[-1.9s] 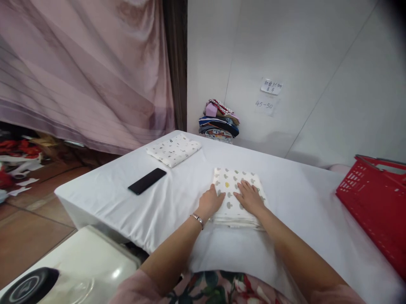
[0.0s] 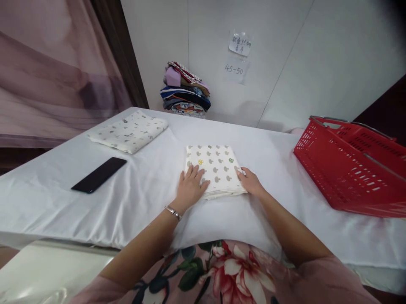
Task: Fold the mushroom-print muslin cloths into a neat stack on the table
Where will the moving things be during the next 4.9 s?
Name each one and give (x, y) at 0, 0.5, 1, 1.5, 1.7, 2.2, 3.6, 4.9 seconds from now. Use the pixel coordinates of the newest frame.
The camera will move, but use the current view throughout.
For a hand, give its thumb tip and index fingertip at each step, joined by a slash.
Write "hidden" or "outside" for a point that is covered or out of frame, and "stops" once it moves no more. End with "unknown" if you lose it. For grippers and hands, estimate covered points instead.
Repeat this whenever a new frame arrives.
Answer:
right hand: (238, 172)/(240, 169) (238, 182)/(233, 178) (238, 187)/(233, 188) (238, 190)/(233, 190) (239, 191)/(233, 190) (241, 188)/(234, 188) (242, 192)/(234, 193) (208, 184)/(209, 173)

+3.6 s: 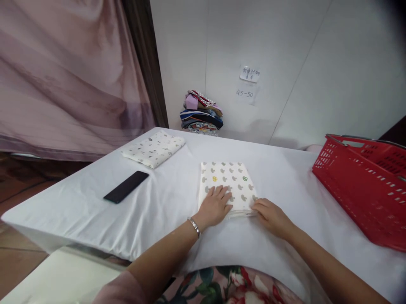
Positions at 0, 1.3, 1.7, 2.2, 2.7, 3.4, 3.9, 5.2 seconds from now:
folded white mushroom-print muslin cloth: (226, 186) (228, 187) (229, 188) (228, 187) (226, 189) (228, 188) (226, 185) (220, 171)
right hand: (259, 210)/(250, 211) (223, 200)/(223, 188) unknown

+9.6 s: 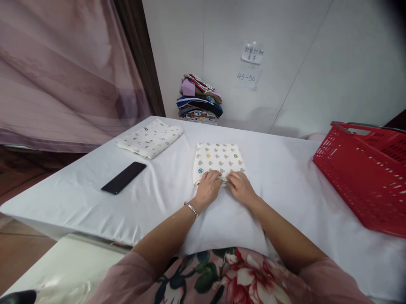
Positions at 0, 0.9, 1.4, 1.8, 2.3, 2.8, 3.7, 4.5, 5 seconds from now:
left hand: (219, 182)/(221, 185) (209, 183)/(208, 180) (206, 183)/(209, 181) (209, 182)/(209, 181) (210, 180)/(210, 182) (211, 185)/(211, 186) (218, 178)/(219, 170) (215, 166)/(211, 158) (215, 168)/(211, 159)
right hand: (227, 183)/(225, 180) (227, 182)/(224, 180) (224, 183)/(221, 180) (223, 184)/(221, 182) (224, 182)/(220, 181) (226, 184)/(222, 184) (230, 180)/(224, 182) (228, 171)/(229, 164) (226, 153)/(229, 147)

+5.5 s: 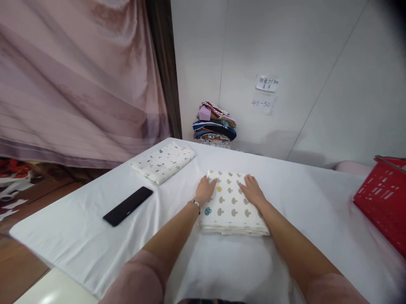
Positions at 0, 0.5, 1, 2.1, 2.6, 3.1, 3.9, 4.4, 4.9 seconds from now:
folded white mushroom-print muslin cloth: (232, 199) (229, 191) (226, 193) stops
left hand: (215, 180)/(208, 177) (215, 169)/(209, 167) (212, 188)/(207, 177) (236, 219)/(238, 216) (238, 216)/(238, 218) (239, 218)/(239, 216) (239, 222)/(239, 218) (240, 219)/(238, 219) (240, 218)/(237, 219)
right hand: (241, 184)/(244, 177) (243, 185)/(247, 178) (240, 203)/(239, 194) (250, 220)/(243, 217) (250, 224)/(245, 221) (252, 221)/(246, 219) (251, 222)/(245, 221) (249, 224)/(245, 220) (251, 220)/(246, 219)

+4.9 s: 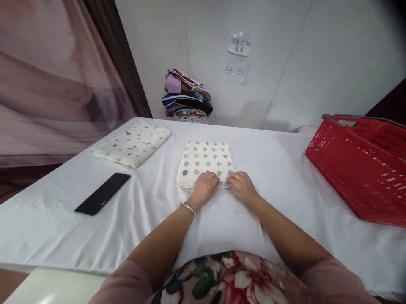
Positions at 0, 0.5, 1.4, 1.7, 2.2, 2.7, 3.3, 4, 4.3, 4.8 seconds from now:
left hand: (221, 182)/(219, 183) (221, 183)/(219, 184) (220, 183)/(218, 184) (220, 183)/(219, 183) (221, 184)/(221, 183) (223, 184)/(223, 181) (229, 181)/(229, 181) (229, 183)/(229, 185) (221, 184)/(223, 183) (179, 188)/(180, 180)
right hand: (230, 181)/(226, 182) (232, 184)/(228, 180) (237, 186)/(235, 181) (237, 184)/(234, 181) (239, 184)/(235, 183) (235, 183)/(231, 180) (235, 182)/(232, 178) (239, 185)/(236, 183) (238, 186)/(235, 184) (233, 189)/(227, 181)

